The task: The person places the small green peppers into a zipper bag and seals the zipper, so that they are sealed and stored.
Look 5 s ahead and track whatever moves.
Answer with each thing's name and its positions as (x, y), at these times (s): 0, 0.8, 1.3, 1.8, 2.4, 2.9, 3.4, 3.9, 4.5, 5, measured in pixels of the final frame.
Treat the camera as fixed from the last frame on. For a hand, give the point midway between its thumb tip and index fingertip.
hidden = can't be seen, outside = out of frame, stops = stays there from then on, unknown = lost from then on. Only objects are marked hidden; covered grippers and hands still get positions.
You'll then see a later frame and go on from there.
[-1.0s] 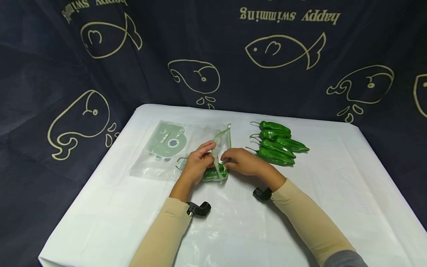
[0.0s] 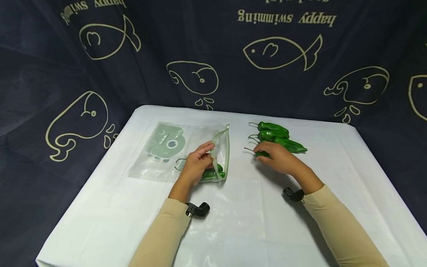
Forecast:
small green pepper: (268, 156) (271, 157) (269, 158) (267, 159) (264, 160) (258, 159) (249, 159) (238, 159) (230, 160) (225, 159)
right hand: (257, 156) (274, 158) (272, 158) (270, 160) (268, 160) (262, 160) (252, 160) (240, 160) (231, 160) (228, 159)

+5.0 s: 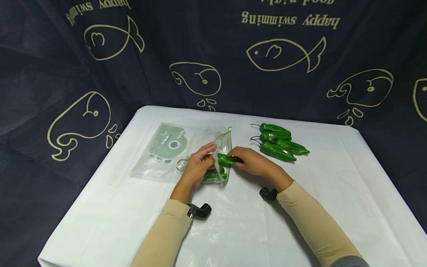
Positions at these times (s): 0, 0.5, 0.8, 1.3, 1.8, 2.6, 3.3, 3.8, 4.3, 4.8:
small green pepper: (228, 160) (224, 160) (222, 160) (219, 158) (217, 158) (210, 156) (205, 154) (203, 154) (199, 152) (199, 152)
right hand: (230, 161) (229, 160) (229, 159) (225, 159) (224, 158) (225, 158) (223, 159) (222, 158) (234, 151) (260, 153)

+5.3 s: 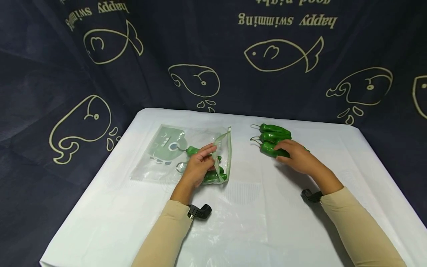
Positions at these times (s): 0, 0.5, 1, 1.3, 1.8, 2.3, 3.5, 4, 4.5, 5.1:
small green pepper: (276, 151) (275, 152) (272, 153) (269, 153) (265, 153) (260, 150) (242, 150) (234, 151) (226, 152) (222, 153)
right hand: (277, 155) (279, 155) (275, 155) (272, 154) (269, 154) (264, 152) (246, 152) (237, 152) (231, 153) (229, 152)

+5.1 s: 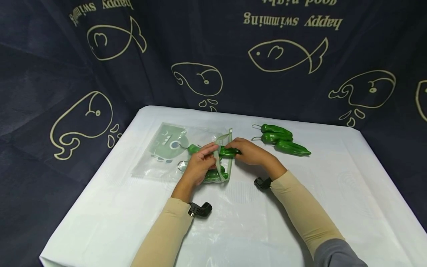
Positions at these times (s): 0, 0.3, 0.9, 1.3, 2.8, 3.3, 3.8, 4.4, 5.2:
small green pepper: (225, 152) (223, 152) (216, 150) (214, 149) (207, 146) (203, 144) stops
right hand: (231, 152) (229, 151) (226, 152) (225, 153) (223, 153) (224, 152) (238, 150) (266, 150) (292, 149)

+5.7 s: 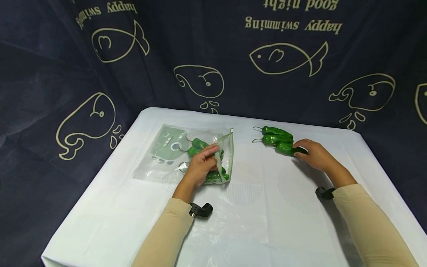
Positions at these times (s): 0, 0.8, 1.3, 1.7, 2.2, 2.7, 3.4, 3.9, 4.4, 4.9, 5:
small green pepper: (292, 150) (290, 150) (288, 151) (285, 152) (277, 151) (268, 153) (254, 157) (243, 162) (236, 162) (232, 162) (230, 162)
right hand: (296, 152) (294, 152) (292, 153) (289, 153) (282, 154) (273, 155) (259, 160) (247, 164) (240, 163) (238, 163) (237, 163)

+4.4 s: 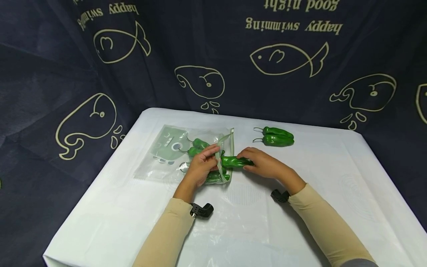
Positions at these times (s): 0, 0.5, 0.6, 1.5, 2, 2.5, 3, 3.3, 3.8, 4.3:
small green pepper: (236, 162) (232, 162) (231, 162) (224, 160) (222, 160) (219, 159) (215, 158) (211, 157) (207, 156) (204, 154)
right hand: (241, 164) (238, 163) (237, 163) (232, 162) (229, 161) (229, 160) (226, 160) stops

